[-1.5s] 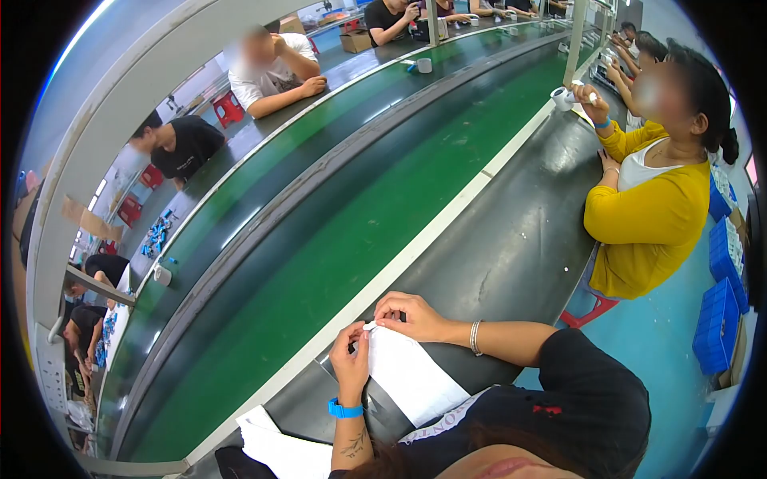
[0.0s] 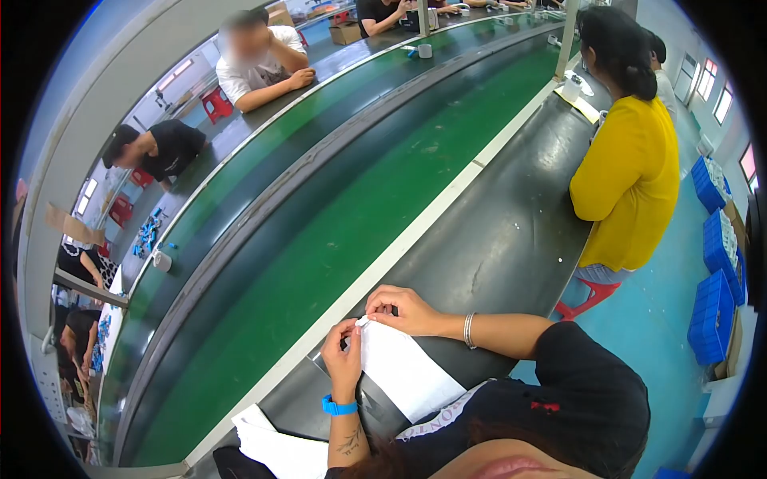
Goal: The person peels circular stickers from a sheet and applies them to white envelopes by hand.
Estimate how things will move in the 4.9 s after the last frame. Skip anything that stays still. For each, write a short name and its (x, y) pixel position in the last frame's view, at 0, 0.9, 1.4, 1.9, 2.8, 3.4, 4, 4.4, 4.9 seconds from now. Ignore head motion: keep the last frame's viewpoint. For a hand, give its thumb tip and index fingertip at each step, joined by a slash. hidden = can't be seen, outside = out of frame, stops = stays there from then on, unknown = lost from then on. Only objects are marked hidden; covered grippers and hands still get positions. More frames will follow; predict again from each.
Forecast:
small white sticker: (362, 321) (361, 322) (361, 321) (362, 321) (361, 319) (362, 319) (361, 318) (366, 298) (366, 297)
left hand: (356, 328)/(353, 321) (356, 328)/(353, 323) (356, 329)/(352, 324) (357, 329)/(352, 323) (355, 327)/(350, 320) (356, 329)/(352, 324) (355, 328)/(350, 321) (345, 325)/(338, 317) (323, 438)/(311, 442)
right hand: (373, 318)/(372, 313) (371, 319)/(370, 314) (370, 318)/(370, 313) (370, 318)/(369, 313) (370, 315)/(369, 310) (371, 314)/(370, 311) (370, 312)/(370, 309) (373, 298)/(372, 296) (373, 297)/(373, 294)

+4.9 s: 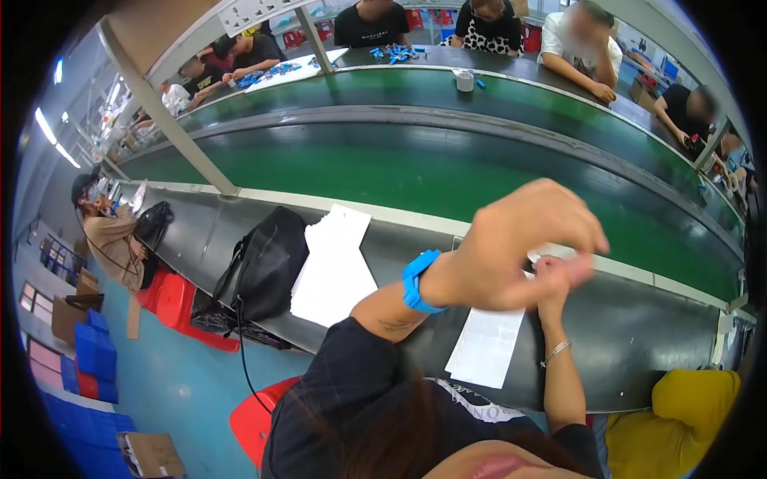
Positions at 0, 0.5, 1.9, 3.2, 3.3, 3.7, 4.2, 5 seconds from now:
small white sticker: (535, 256) hidden (532, 258) (521, 264) stops
left hand: (574, 257)/(581, 246) (603, 398)/(624, 394) (516, 268)/(515, 262) stops

